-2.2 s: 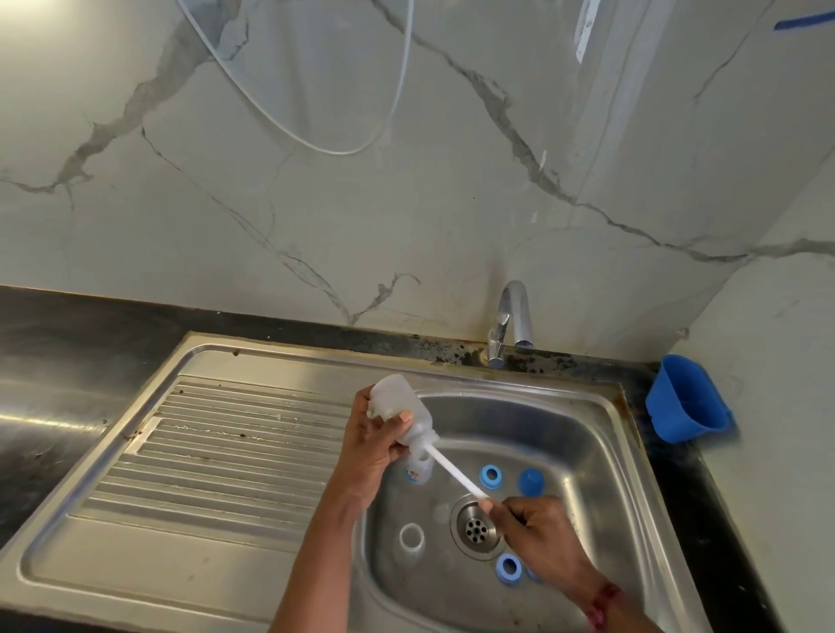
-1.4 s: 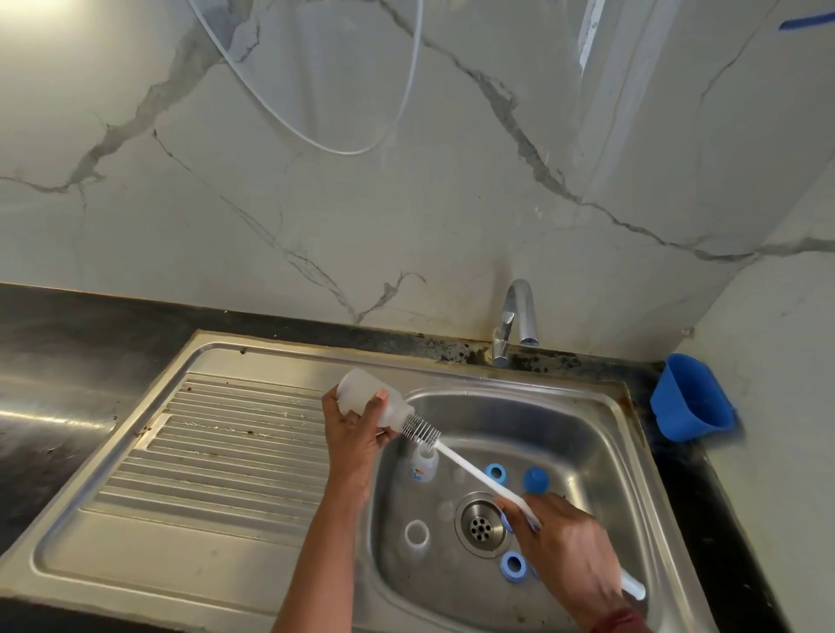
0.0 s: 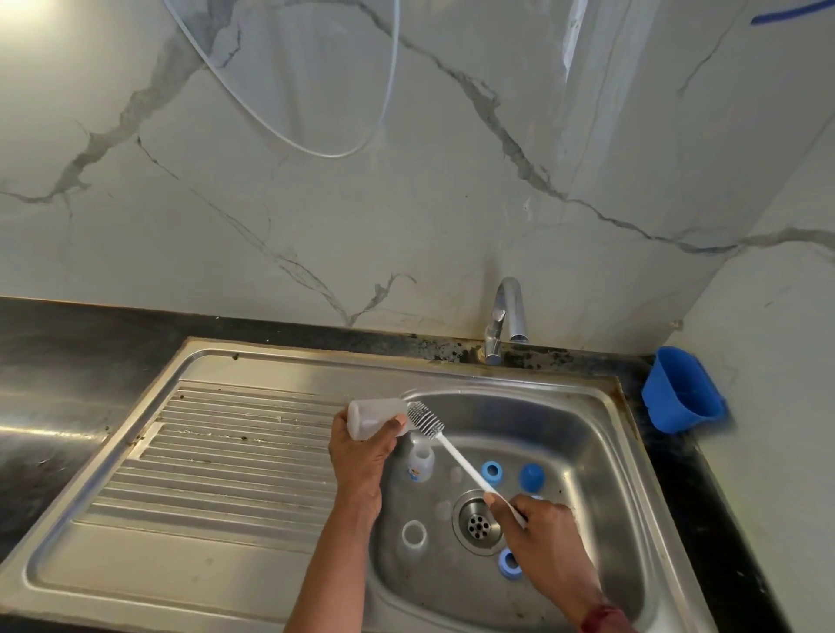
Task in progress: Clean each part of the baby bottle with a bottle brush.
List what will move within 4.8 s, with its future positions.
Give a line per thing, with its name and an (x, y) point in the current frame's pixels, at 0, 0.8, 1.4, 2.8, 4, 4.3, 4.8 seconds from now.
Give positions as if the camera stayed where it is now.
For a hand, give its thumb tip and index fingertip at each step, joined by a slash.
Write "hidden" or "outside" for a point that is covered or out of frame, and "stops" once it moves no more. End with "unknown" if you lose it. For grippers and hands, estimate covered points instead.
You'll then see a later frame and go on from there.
white bottle brush: (472, 472) (477, 474) (478, 474) (476, 453) (475, 439) (478, 439) (496, 469)
clear plastic baby bottle: (378, 418) (387, 425) (385, 432) (406, 412) (388, 411) (415, 428) (429, 480)
left hand: (404, 420)/(370, 406) (412, 441)/(378, 414) (413, 454)/(378, 418) (426, 428)/(389, 403) (403, 409)/(379, 421) (435, 433)/(400, 440) (429, 500)/(414, 467)
right hand: (489, 497)/(501, 537) (492, 496)/(524, 540) (497, 492)/(531, 538) (488, 467)/(524, 509) (490, 455)/(526, 495) (492, 456)/(528, 497) (511, 490)/(536, 536)

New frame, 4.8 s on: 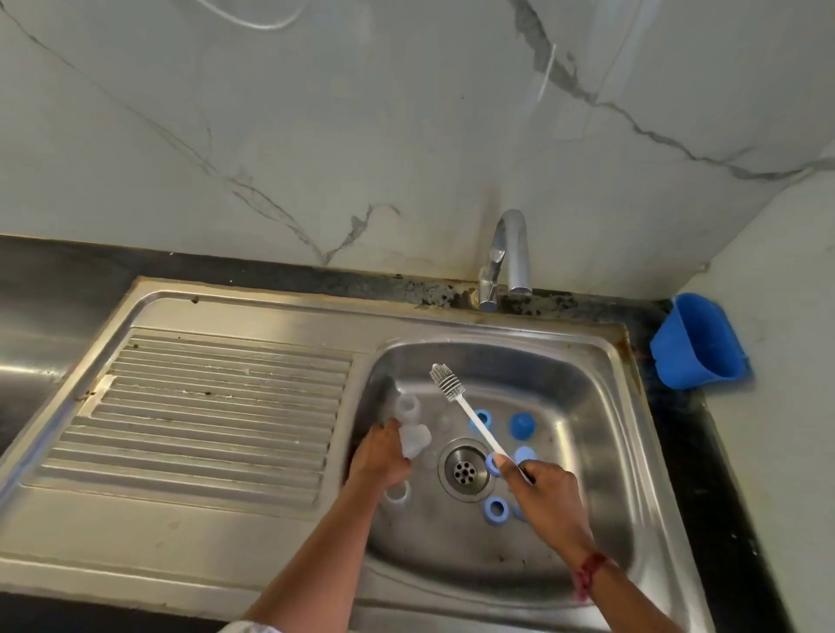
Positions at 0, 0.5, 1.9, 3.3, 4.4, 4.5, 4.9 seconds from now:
white bottle brush: (485, 432) (484, 426) (486, 418) (451, 431) (453, 453) (460, 455) (455, 434)
clear plastic baby bottle: (412, 440) (415, 435) (403, 454) stops
clear bottle nipple: hidden hidden (416, 402) (361, 380) (336, 383) (328, 380) (372, 395)
left hand: (412, 458)/(398, 422) (400, 448)/(397, 432) (413, 400)/(415, 402) (370, 372)/(377, 369) (347, 373)/(354, 361) (341, 367)/(347, 357) (363, 368)/(376, 382)
right hand: (500, 455)/(525, 503) (494, 443)/(513, 483) (509, 436)/(530, 481) (456, 454)/(481, 466) (471, 449)/(479, 498) (478, 451)/(485, 499) (484, 459)/(500, 498)

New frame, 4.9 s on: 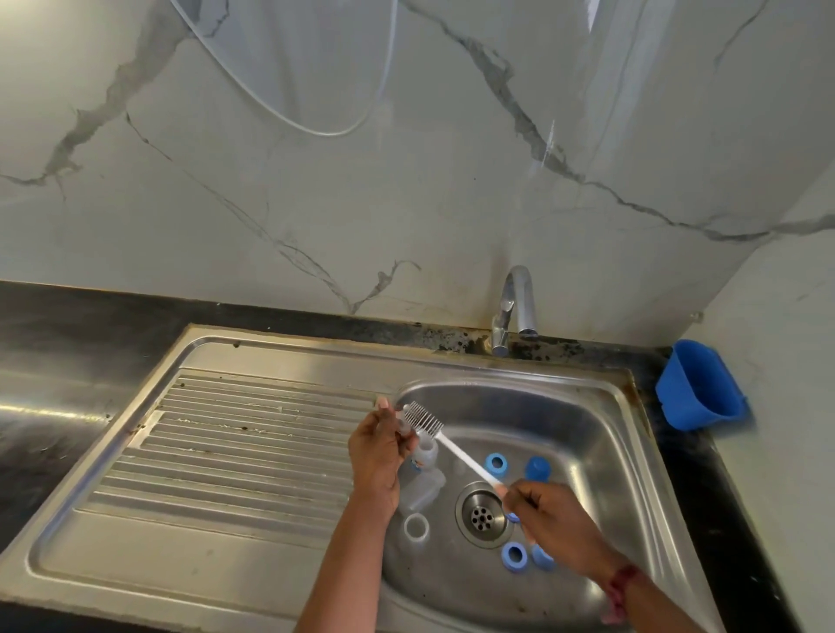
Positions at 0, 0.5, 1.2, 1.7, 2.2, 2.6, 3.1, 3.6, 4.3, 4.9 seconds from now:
white bottle brush: (474, 465) (482, 458) (475, 473) (478, 461) (484, 466) (480, 462) (490, 440) (474, 448) (478, 462) (495, 493)
clear bottle nipple: (401, 422) (413, 419) (399, 426) (422, 429) (421, 438) (430, 438) (418, 433) (410, 398) (413, 400) (429, 430)
left hand: (390, 400)/(402, 414) (421, 419)/(420, 416) (408, 429)/(396, 424) (427, 437)/(419, 422) (417, 445)/(420, 428) (425, 444)/(428, 429) (408, 435)/(410, 420) (407, 405)/(396, 390) (412, 413)/(402, 404) (426, 444)/(416, 430)
right hand: (501, 489)/(517, 526) (500, 481)/(527, 518) (493, 497)/(506, 538) (497, 482)/(520, 524) (503, 478)/(521, 512) (498, 477)/(526, 514) (507, 450)/(542, 484) (485, 455)/(520, 494) (490, 466)/(521, 509) (512, 507)/(549, 558)

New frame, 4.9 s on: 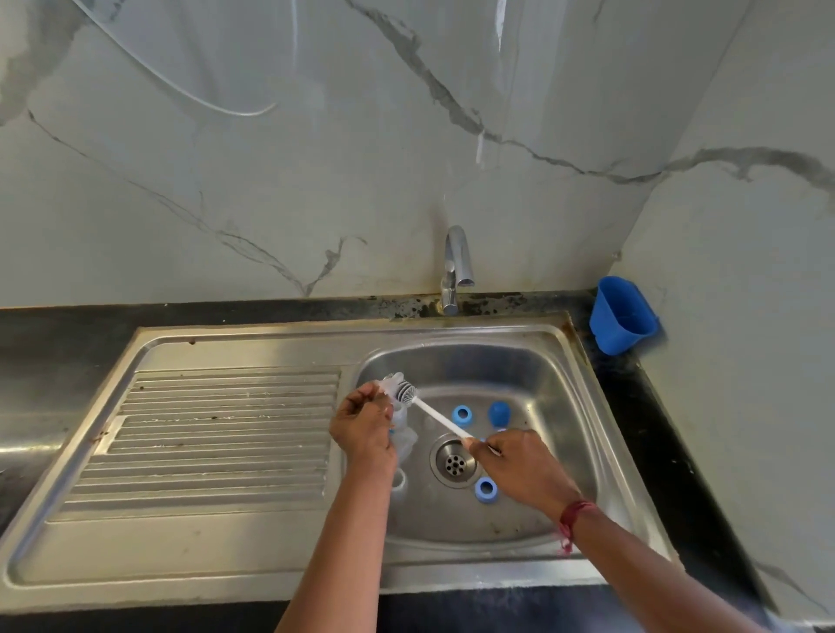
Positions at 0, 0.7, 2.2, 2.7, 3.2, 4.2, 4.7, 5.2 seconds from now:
white bottle brush: (453, 427) (464, 419) (474, 397) (484, 398) (479, 402) (458, 400) (441, 402) (440, 384)
light blue bottle collar ring: (482, 447) (482, 447) (482, 447) (484, 446) (457, 425) (381, 392) (367, 380) (370, 365)
left hand: (389, 398)/(378, 387) (388, 398)/(383, 389) (443, 443)/(453, 436) (483, 450)/(480, 437) (466, 422)/(462, 435) (382, 382)/(384, 393) (365, 372)/(368, 376) (371, 362)/(374, 360)
right hand: (469, 436)/(503, 470) (480, 430)/(509, 464) (485, 407)/(497, 437) (496, 411)/(507, 428) (496, 411)/(507, 440) (487, 406)/(491, 409) (463, 405)/(486, 418) (463, 386)/(487, 413)

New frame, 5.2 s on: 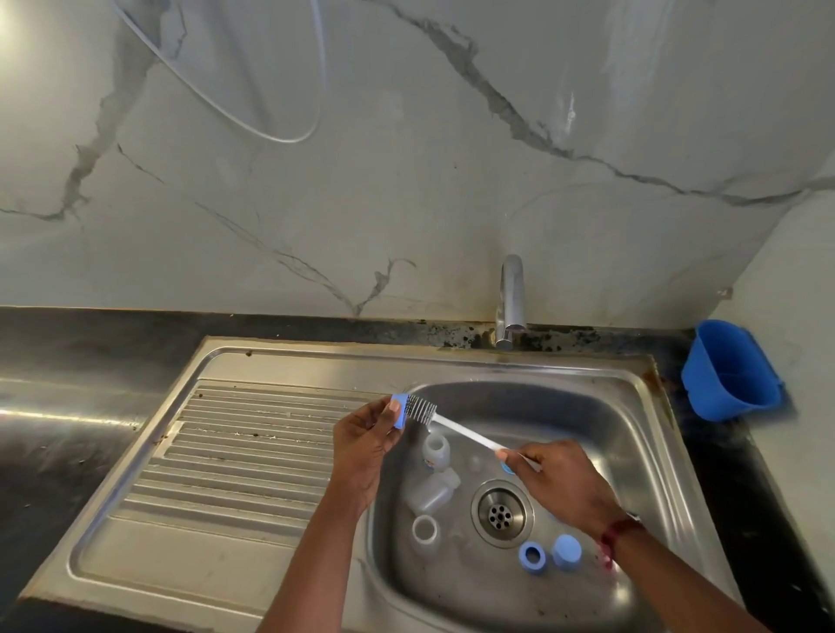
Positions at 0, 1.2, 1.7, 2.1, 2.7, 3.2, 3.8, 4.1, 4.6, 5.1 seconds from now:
white bottle brush: (479, 439) (490, 460) (490, 467) (483, 457) (482, 446) (481, 447) (479, 447) (468, 455) stops
light blue bottle collar ring: (399, 411) (409, 444) (424, 452) (410, 439) (414, 425) (403, 405) (419, 398) (403, 390) stops
left hand: (400, 408)/(404, 404) (393, 425)/(414, 430) (408, 437)/(416, 443) (394, 427)/(400, 425) (394, 415)/(397, 408) (385, 393)/(397, 389) (402, 389)/(412, 384) (387, 382)/(401, 382) (392, 385)/(399, 388) (396, 393)/(401, 399)
right hand: (504, 448)/(534, 479) (515, 479)/(550, 519) (512, 478)/(537, 513) (506, 469)/(543, 511) (502, 458)/(545, 497) (499, 460)/(545, 497) (496, 459)/(537, 497) (487, 465)/(528, 504) (485, 465)/(522, 505) (490, 467)/(517, 501)

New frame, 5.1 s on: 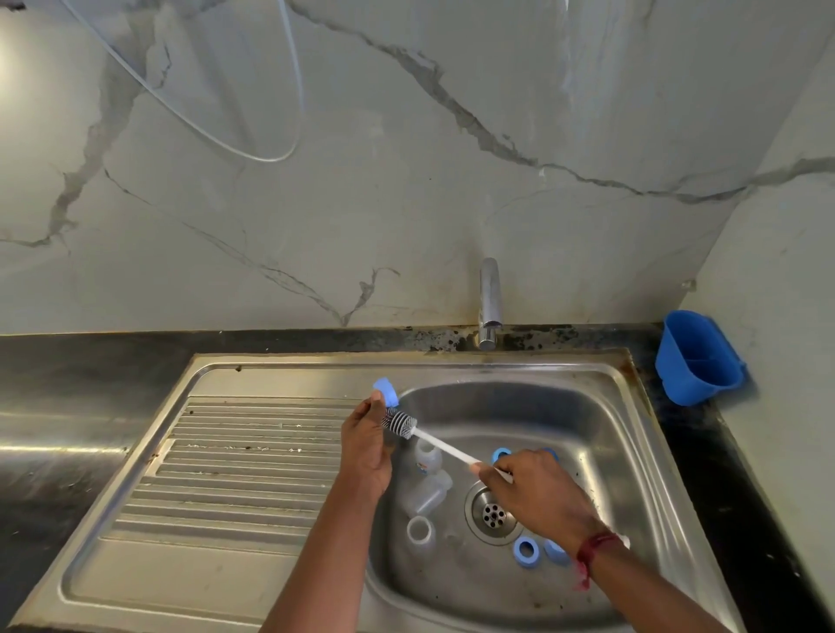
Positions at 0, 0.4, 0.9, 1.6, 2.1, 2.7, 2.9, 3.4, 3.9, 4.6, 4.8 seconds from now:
white bottle brush: (458, 454) (463, 443) (451, 423) (454, 426) (455, 424) (470, 429) (467, 430) (477, 436) (478, 437) (476, 458) (474, 459)
light blue bottle collar ring: (386, 393) (376, 398) (377, 395) (379, 389) (387, 406) (419, 421) (420, 426) (422, 412) (422, 415) (420, 421) (415, 421)
left hand: (385, 394)/(390, 400) (372, 394)/(389, 407) (396, 374)/(413, 387) (377, 382)/(390, 396) (390, 405)/(394, 411) (432, 428)/(415, 433) (424, 421)/(411, 418) (427, 417)/(427, 406) (435, 434)/(423, 405) (437, 441)/(422, 414) (433, 441)/(416, 413)
right hand: (477, 459)/(505, 491) (482, 452)/(518, 488) (470, 445)/(483, 466) (472, 438)/(491, 461) (476, 434)/(510, 465) (487, 442)/(512, 478) (484, 448)/(510, 487) (494, 453)/(529, 488) (497, 450)/(537, 487) (494, 478)/(514, 528) (493, 479)/(525, 525)

